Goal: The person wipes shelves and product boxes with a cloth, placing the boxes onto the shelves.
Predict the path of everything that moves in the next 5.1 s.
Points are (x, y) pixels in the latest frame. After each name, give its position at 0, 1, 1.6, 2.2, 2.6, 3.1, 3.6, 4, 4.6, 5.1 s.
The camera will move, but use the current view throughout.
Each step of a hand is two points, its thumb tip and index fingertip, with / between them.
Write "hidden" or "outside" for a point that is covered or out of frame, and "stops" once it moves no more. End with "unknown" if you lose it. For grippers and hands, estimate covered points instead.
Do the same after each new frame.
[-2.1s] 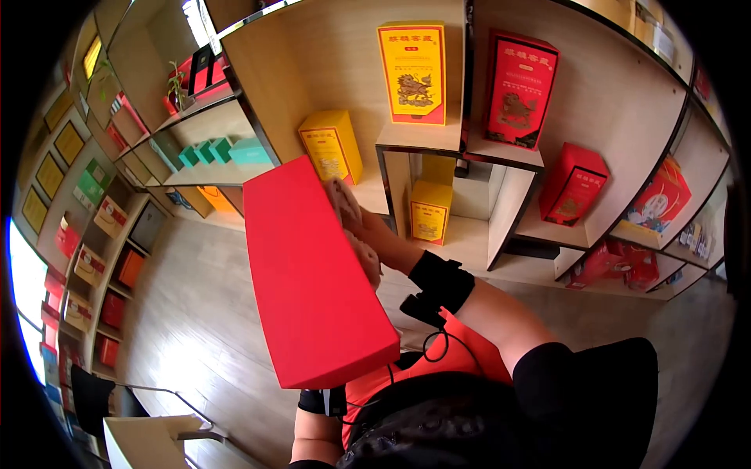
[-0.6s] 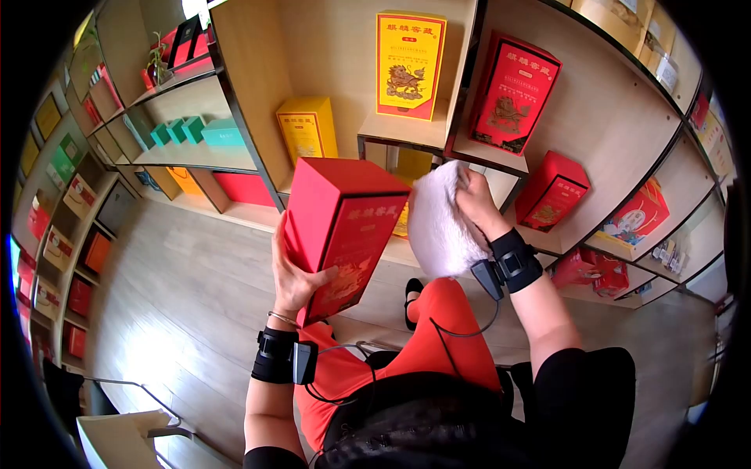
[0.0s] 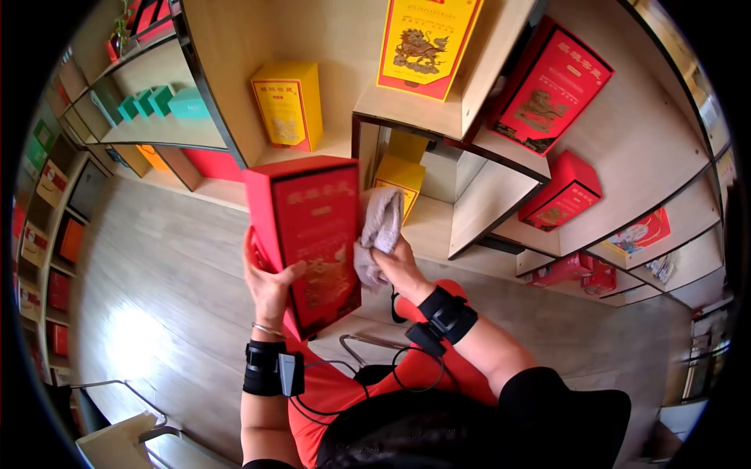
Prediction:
red box with gold qilin: (307, 244) (271, 226) (281, 274) (282, 264) (273, 232) (272, 227) (293, 231) (294, 228) (307, 239) (339, 237)
white cleaning cloth: (378, 234) (434, 232) (426, 231) (443, 239) (421, 269) (385, 237) (358, 220) (361, 201) (368, 226) (394, 245)
left hand: (301, 263)/(256, 224) (250, 253)/(258, 249) (228, 291)/(233, 290) (235, 285)/(241, 281) (252, 255)/(259, 254) (257, 245)/(270, 239) (282, 246)/(274, 223) (296, 251)/(275, 219) (317, 266)/(297, 222) (349, 267)/(326, 222)
right hand: (367, 249)/(365, 232) (428, 238)/(443, 225) (418, 232)/(427, 219) (440, 251)/(446, 242) (418, 267)/(420, 265) (394, 230)/(380, 218) (348, 203)/(353, 196) (347, 191)/(347, 175) (353, 232)/(325, 182) (381, 246)/(364, 194)

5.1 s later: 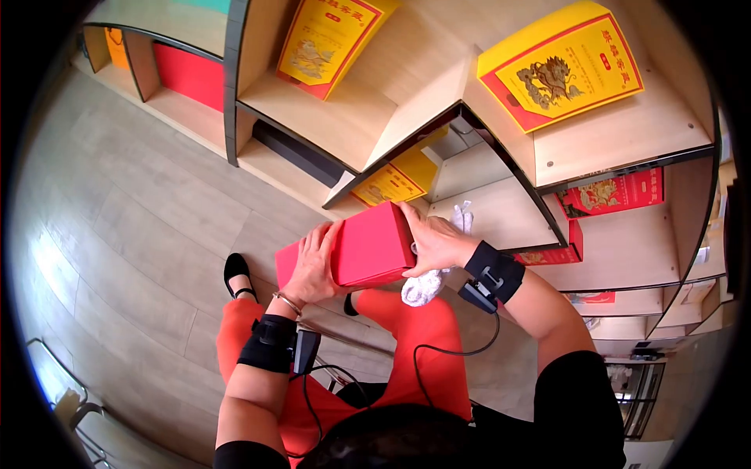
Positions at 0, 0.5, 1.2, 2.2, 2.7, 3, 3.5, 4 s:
red box with gold qilin: (358, 249) (415, 236) (431, 210) (430, 199) (469, 195) (469, 195) (432, 201) (433, 197)
white cleaning cloth: (427, 279) (464, 265) (458, 238) (458, 223) (419, 197) (421, 197) (455, 225) (455, 222)
yellow box with qilin: (395, 181) (395, 181) (395, 181) (395, 181) (399, 173) (401, 173) (419, 176) (419, 176)
left hand: (355, 285)/(339, 219) (340, 268)/(335, 231) (340, 257)/(334, 233) stops
right hand: (408, 273)/(404, 199) (447, 253)/(458, 208) (447, 222)/(466, 192) (446, 216)/(456, 179) (415, 186)/(420, 156) (414, 185)/(420, 168) (447, 218)/(462, 182) (448, 215)/(457, 181)

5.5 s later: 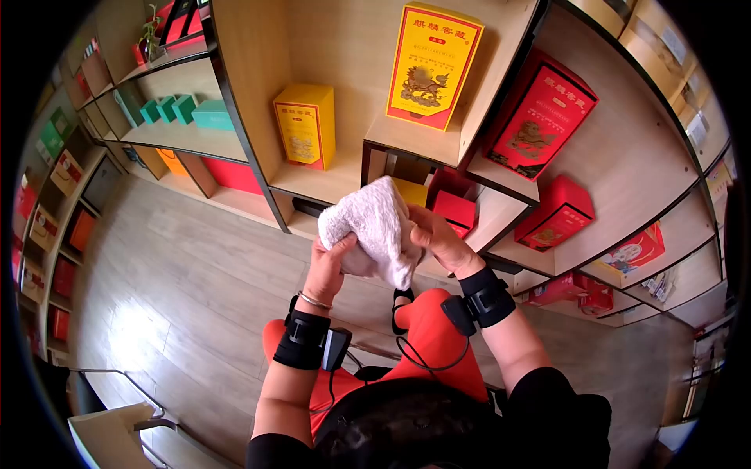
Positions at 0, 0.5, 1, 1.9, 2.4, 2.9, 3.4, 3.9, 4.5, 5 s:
white cleaning cloth: (373, 231) (373, 255) (382, 274) (524, 191) (508, 194) (507, 194) (510, 189) (369, 259) (402, 190) (421, 208)
yellow box with qilin: (432, 68) (432, 68) (432, 68) (432, 68) (426, 64) (447, 69) (349, 105) (299, 235) (334, 271) (343, 276)
left hand: (354, 236)/(355, 217) (335, 249)/(340, 222) (358, 256)/(352, 235) (415, 116)/(381, 89) (408, 46)/(408, 49) (437, 83)/(414, 48) (320, 126)/(325, 112) (263, 262)/(297, 227) (268, 307)/(303, 271) (275, 306)/(313, 273)
right hand: (415, 231)/(392, 210) (416, 257)/(410, 227) (391, 295)/(403, 253) (528, 195)/(528, 180) (513, 201)/(522, 179) (512, 200)/(521, 179) (516, 186)/(522, 171) (383, 295)/(360, 244) (390, 189)/(355, 188) (415, 214)/(386, 201)

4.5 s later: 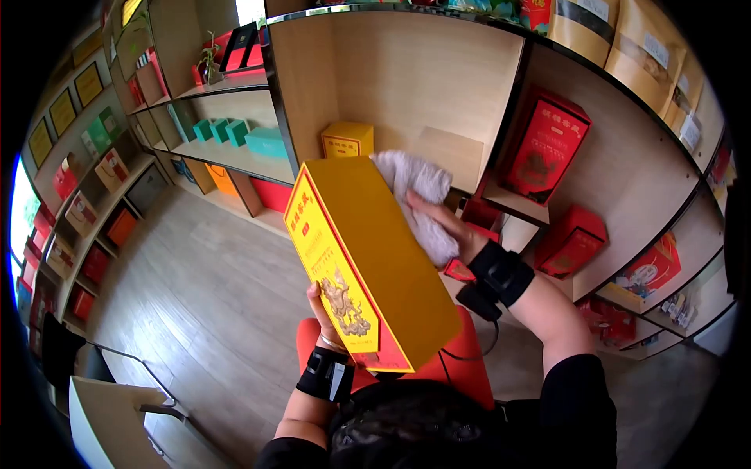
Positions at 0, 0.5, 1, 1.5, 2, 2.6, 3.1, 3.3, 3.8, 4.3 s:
white cleaning cloth: (419, 197) (433, 211) (423, 182) (453, 140) (420, 136) (407, 199) (322, 235) (345, 227) (424, 211) hidden
yellow box with qilin: (366, 264) (373, 267) (302, 261) (293, 254) (299, 251) (295, 251) (332, 279) (335, 278) (342, 270) (385, 277)
left hand: (311, 282)/(342, 259) (317, 279)/(350, 260) (258, 283)/(281, 259) (254, 277)/(268, 261) (259, 272)/(272, 258) (258, 273)/(281, 256) (308, 287)/(291, 260) (313, 293)/(293, 262) (337, 320)/(282, 265) (361, 347)/(316, 259)
right hand: (410, 194)/(386, 196) (427, 211)/(409, 208) (430, 181)/(429, 176) (440, 149)/(445, 138) (419, 148)/(419, 139) (422, 189)/(414, 184) (342, 254)/(319, 236) (346, 252)/(342, 217) (430, 207)/(403, 200) (403, 280)/(388, 278)

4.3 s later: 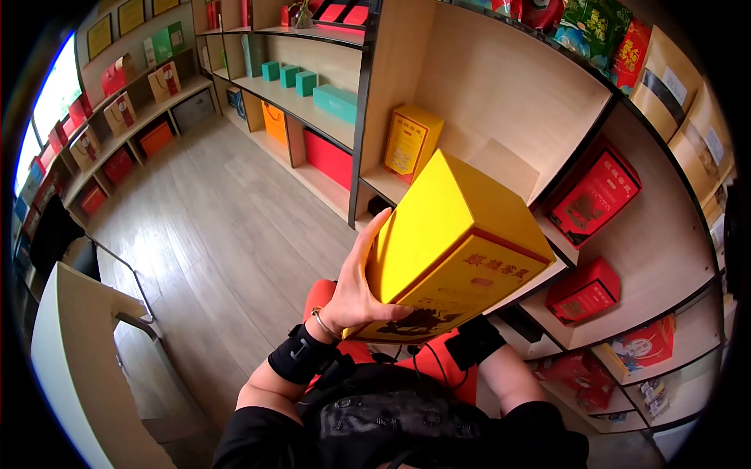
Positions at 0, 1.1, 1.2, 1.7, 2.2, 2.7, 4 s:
white cleaning cloth: hidden (417, 323) (448, 305) (563, 230) (551, 240) stops
yellow box with qilin: (446, 252) (407, 219) (399, 210) (465, 141) (524, 124) (531, 129) (531, 130)
left hand: (410, 309)/(390, 212) (382, 234)/(358, 186) (370, 227)/(351, 182) (435, 153)/(418, 121) (509, 126)/(491, 95) (514, 133)/(508, 107) (500, 136)/(483, 125)
right hand: (440, 268)/(425, 262) (438, 278)/(427, 271) (447, 279)/(437, 270) (561, 251)/(583, 225) (551, 255)/(570, 237) stops

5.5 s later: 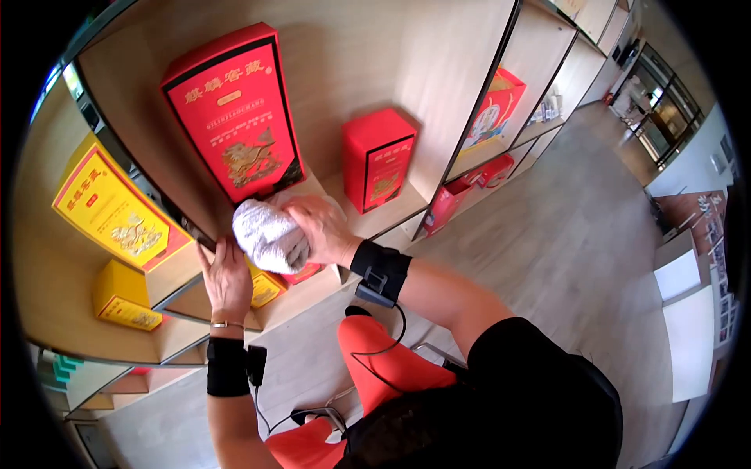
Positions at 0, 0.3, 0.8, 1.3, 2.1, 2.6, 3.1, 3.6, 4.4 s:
white cleaning cloth: (270, 237) (270, 235) (275, 237) (276, 238) (276, 237) (316, 244) (370, 248) (346, 121) (356, 137)
red box with gold qilin: (237, 120) (237, 120) (237, 120) (237, 120) (237, 120) (237, 120) (237, 120) (228, 123) (290, 107)
left hand: (240, 260)/(236, 242) (238, 259)/(233, 238) (244, 262)/(234, 237) (245, 267)/(236, 235) (258, 269)/(241, 237) (271, 263)/(256, 232) (283, 216)/(242, 185) (173, 146)/(194, 129) (293, 156)/(235, 114)
right hand: (288, 246)/(291, 216) (289, 251)/(287, 212) (296, 244)/(299, 218) (300, 246)/(301, 220) (300, 241)/(295, 215) (344, 252)/(330, 219) (380, 264)/(374, 247) (345, 128)/(335, 120) (341, 140)/(337, 145)

